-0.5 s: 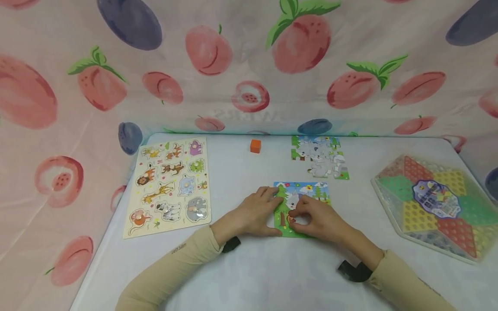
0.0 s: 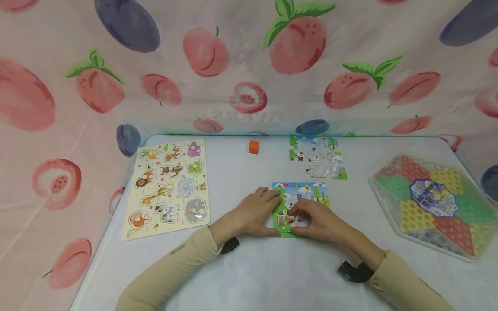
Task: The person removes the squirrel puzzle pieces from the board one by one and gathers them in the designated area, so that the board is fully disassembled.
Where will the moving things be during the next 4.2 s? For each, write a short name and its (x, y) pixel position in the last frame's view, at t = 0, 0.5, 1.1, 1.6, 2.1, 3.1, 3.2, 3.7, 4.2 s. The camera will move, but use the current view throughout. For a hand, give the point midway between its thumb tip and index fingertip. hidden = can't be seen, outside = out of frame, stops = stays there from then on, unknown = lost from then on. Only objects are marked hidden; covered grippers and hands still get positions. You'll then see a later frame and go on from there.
green and brown squirrel jigsaw piece: (285, 221) (285, 221) (292, 211) (301, 189) (299, 172) stops
right hand: (291, 224) (290, 224) (297, 214) (304, 192) (303, 175) (300, 173) stops

